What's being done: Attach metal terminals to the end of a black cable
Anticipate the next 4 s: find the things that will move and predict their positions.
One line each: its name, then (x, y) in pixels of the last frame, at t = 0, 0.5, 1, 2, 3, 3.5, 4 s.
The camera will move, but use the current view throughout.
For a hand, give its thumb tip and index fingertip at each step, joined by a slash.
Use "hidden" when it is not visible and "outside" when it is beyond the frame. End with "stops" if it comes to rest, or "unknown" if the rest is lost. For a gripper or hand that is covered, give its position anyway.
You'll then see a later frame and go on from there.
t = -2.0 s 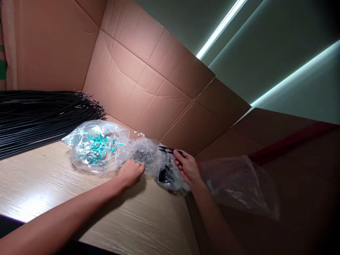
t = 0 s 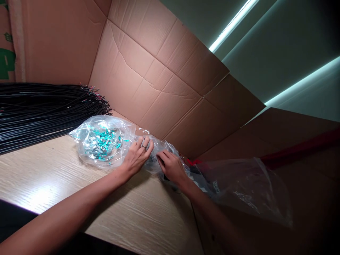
left hand: (144, 148)/(151, 141) (143, 146)/(144, 146) (139, 143)/(142, 145) (147, 150)/(148, 152) (148, 156)/(147, 156) (148, 152)/(149, 151) (151, 156)/(152, 157)
right hand: (158, 157)/(155, 158) (166, 159)/(165, 159) (166, 166)/(160, 167) (141, 173)/(138, 167) (148, 170)/(145, 168) (151, 175)/(148, 168) (141, 175)/(138, 171)

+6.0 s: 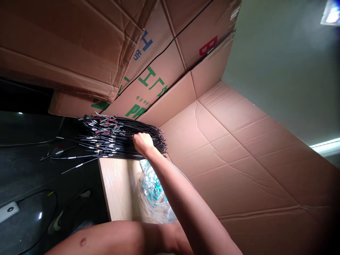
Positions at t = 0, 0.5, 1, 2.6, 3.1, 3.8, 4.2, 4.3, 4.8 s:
black cable: hidden hidden (166, 123) hidden hidden hidden outside outside outside
right hand: (133, 141)/(135, 143) (133, 149)/(130, 146) (164, 127)/(158, 128) unknown

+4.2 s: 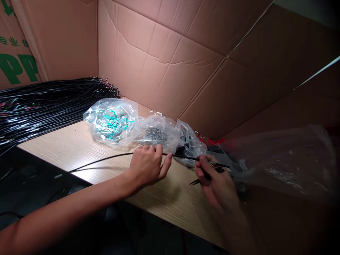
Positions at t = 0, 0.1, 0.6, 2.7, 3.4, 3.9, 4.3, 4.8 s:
black cable: (149, 152) (141, 151) (134, 196) hidden (98, 193) (96, 219) (84, 225) (72, 227)
black tweezers: (206, 177) (203, 175) (211, 197) hidden hidden (198, 176) (177, 171) (169, 168)
thin white stick tool: hidden hidden hidden hidden (215, 124) (185, 162) (173, 164) (167, 159)
left hand: (170, 154)/(159, 156) (171, 155)/(160, 156) (160, 195)/(155, 198) unknown
right hand: (200, 155)/(199, 158) (197, 155)/(195, 158) (191, 193)/(192, 195) (197, 141)/(200, 139) (218, 134)/(217, 130) (190, 171)/(194, 178) (174, 172)/(175, 171) (169, 168)/(170, 169)

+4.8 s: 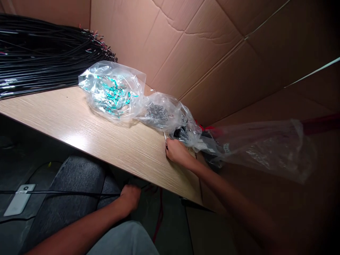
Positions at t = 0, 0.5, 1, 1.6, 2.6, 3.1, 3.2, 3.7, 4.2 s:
black tweezers: (167, 147) (149, 149) hidden hidden hidden hidden hidden hidden hidden
thin white stick tool: (166, 139) (143, 139) (160, 135) (147, 136) (151, 127) (127, 136) (129, 134) (154, 128) (137, 131)
left hand: (139, 204)/(137, 198) (139, 201)/(137, 195) (139, 203)/(137, 197) (140, 200)/(138, 194) (140, 200)/(138, 194) (140, 200)/(138, 193) (140, 200)/(138, 193) (139, 201)/(138, 194) (142, 198)/(140, 191)
right hand: (167, 147)/(167, 147) (150, 147)/(150, 148) (165, 144)/(163, 144) (154, 141)/(154, 142) (159, 135)/(157, 135) (140, 144)/(136, 145) (142, 141)/(139, 142) (161, 135)/(158, 136) (147, 136)/(145, 138)

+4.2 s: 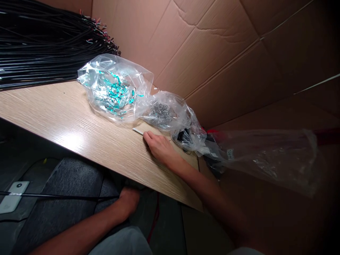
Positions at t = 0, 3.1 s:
black cable: (69, 198) (74, 192)
thin white stick tool: (139, 132) (127, 132)
right hand: (150, 139)/(147, 141) (128, 141)/(128, 140)

